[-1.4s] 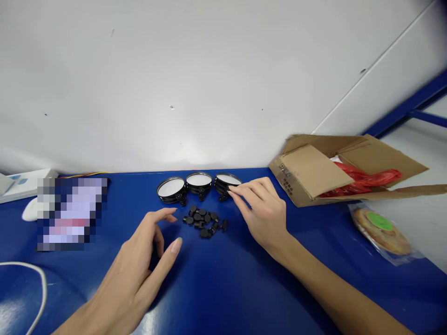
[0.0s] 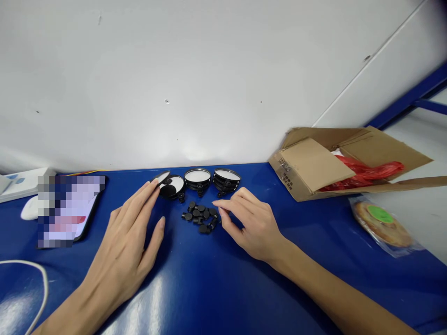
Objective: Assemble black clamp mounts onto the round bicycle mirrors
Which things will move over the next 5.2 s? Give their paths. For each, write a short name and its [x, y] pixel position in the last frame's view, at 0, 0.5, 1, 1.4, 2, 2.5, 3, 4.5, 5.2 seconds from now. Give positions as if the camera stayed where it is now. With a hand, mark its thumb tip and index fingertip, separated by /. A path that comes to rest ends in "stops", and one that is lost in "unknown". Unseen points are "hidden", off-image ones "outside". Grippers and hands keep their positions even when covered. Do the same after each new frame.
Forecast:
round bicycle mirror: [159, 180] [196, 213] [198, 219] [185, 244] [171, 264] [169, 249] [175, 260] [178, 272] [174, 258]
black clamp mount: [223, 221] [223, 221] [223, 221] [223, 221] [223, 221] [226, 222] [207, 244] [203, 248] [201, 247]
left hand: [163, 221]/[167, 186] [179, 260]/[207, 233] [175, 260]/[204, 249] [184, 256]/[193, 220] [176, 259]/[190, 237] [177, 250]/[187, 212] [181, 260]/[188, 236] [185, 267]/[193, 251] [183, 261]/[187, 231]
right hand: [223, 207]/[215, 207] [207, 233]/[216, 246] [216, 221]/[221, 247] [209, 250]/[212, 260] [200, 267]/[199, 268] [222, 235]/[221, 226] [200, 256]/[204, 243] [193, 257]/[193, 258] [200, 253]/[194, 242]

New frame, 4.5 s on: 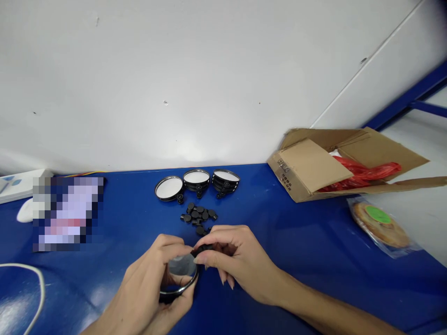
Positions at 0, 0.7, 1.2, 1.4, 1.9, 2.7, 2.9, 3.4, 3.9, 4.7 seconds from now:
round bicycle mirror: [176, 274] [169, 263] [174, 259] stops
round bicycle mirror: [169, 187] [169, 187] [169, 187] [169, 187] [169, 187] [169, 183] [196, 199] [206, 214] [188, 247] [165, 242]
left hand: [184, 270]/[191, 253] [182, 263]/[186, 233] [185, 262]/[192, 228] [176, 244]/[180, 221] [179, 241]/[177, 202] [179, 240]/[174, 194] [186, 257]/[196, 216] [199, 267]/[208, 236] [177, 257]/[205, 240] [172, 251]/[188, 225]
right hand: [191, 260]/[192, 260] [198, 255]/[192, 244] [200, 258]/[199, 251] [199, 260]/[198, 252] [197, 263]/[196, 253] [198, 259]/[194, 245] [207, 231]/[201, 236] [210, 225]/[214, 242] [199, 264]/[210, 274] [208, 239]/[197, 233]

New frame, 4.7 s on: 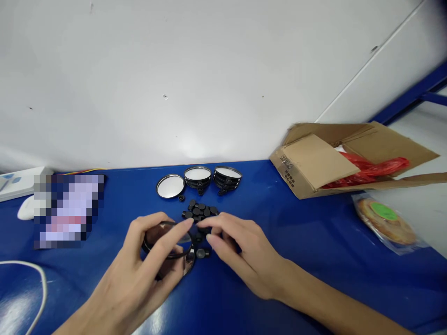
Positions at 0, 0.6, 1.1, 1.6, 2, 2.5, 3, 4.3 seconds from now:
round bicycle mirror: [166, 239] [163, 233] [168, 236] [169, 240] [171, 245] [173, 253] [174, 256] [173, 252]
black clamp mount: hidden [215, 226] [215, 226] [212, 228] [210, 237] [207, 245] [208, 247] [206, 249]
left hand: [173, 248]/[189, 222] [172, 240]/[176, 206] [180, 244]/[174, 205] [182, 247]/[176, 209] [180, 246]/[181, 214] [178, 256]/[190, 228] [182, 255]/[191, 230] [191, 256]/[184, 221]
right hand: [209, 236]/[199, 230] [218, 213]/[210, 208] [223, 211]/[218, 208] [205, 238]/[208, 224] [202, 253]/[205, 230] [201, 263]/[206, 241] [203, 268]/[203, 244] [201, 261]/[195, 244]

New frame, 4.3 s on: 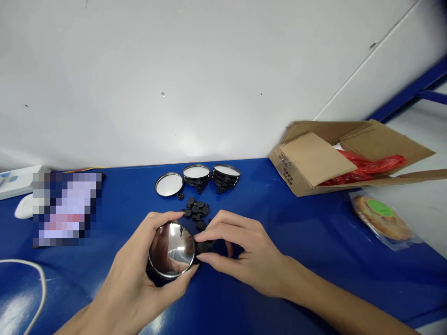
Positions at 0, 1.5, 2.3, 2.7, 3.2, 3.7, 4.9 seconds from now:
round bicycle mirror: hidden hidden [173, 255] [163, 250] [157, 256] [155, 261] [155, 267]
round bicycle mirror: [172, 249] [174, 255] [195, 210] [195, 228] [192, 254] [191, 265] [194, 243]
black clamp mount: hidden hidden [201, 254] [176, 271] [175, 281] [170, 290] [174, 295]
black clamp mount: [205, 246] [204, 249] [218, 221] [215, 239] [212, 274] [212, 291] [206, 267]
left hand: [190, 253]/[182, 218] [191, 260]/[192, 226] [185, 257]/[179, 213] [165, 259]/[184, 216] [170, 245]/[175, 220] [172, 239]/[172, 218] [170, 236]/[172, 219]
right hand: [200, 257]/[194, 242] [202, 255]/[197, 246] [214, 223]/[214, 220] [210, 237]/[217, 242] [208, 270]/[218, 278] [203, 290]/[219, 287] [196, 269]/[217, 274]

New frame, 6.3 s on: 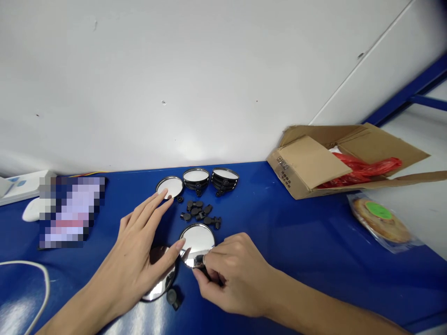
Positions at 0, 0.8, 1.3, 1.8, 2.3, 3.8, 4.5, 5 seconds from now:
round bicycle mirror: [170, 187] [162, 197] [156, 218] [150, 225] [146, 223] [152, 254] [158, 254] [161, 253]
black clamp mount: [216, 222] [215, 224] [218, 222] [222, 218] [221, 211] [197, 254] stops
left hand: [178, 238]/[176, 203] [179, 237]/[174, 205] [163, 218]/[164, 195] [168, 218]/[155, 193] [165, 220]/[152, 199] [172, 251]/[167, 257] [175, 249]/[167, 259] [180, 245]/[167, 253]
right hand: [202, 266]/[220, 282] [214, 226]/[212, 227] [216, 226]/[215, 221] [223, 220]/[223, 215] [220, 214]/[223, 215] [192, 267]/[201, 255] [191, 264]/[202, 257] [191, 264]/[200, 259]

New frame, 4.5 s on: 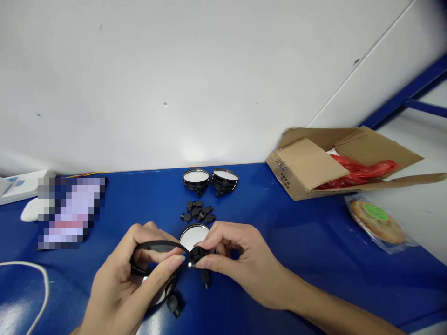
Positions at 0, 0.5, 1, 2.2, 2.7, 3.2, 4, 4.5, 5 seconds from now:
round bicycle mirror: [155, 280] [155, 280] [155, 280] [155, 280] [155, 280] [155, 280] [155, 280] [157, 277] [159, 271]
round bicycle mirror: [159, 254] [163, 253] [166, 254] [192, 246] [224, 234] [233, 233] [235, 237] stops
black clamp mount: [199, 254] [199, 254] [200, 255] [202, 279] [225, 271] [231, 263] [233, 268] stops
left hand: [177, 249]/[169, 259] [181, 245]/[168, 253] [188, 235]/[174, 250] [179, 245]/[189, 219] [174, 235]/[172, 211] [173, 228]/[170, 218] [179, 226]/[177, 228] [174, 230]/[172, 215] [173, 227]/[173, 211]
right hand: [192, 264]/[203, 258] [192, 264]/[201, 259] [194, 267]/[191, 255] [194, 288]/[195, 229] [214, 293]/[204, 214] [226, 273]/[223, 230] [230, 287]/[233, 243] [229, 288]/[233, 243] [228, 295]/[229, 243]

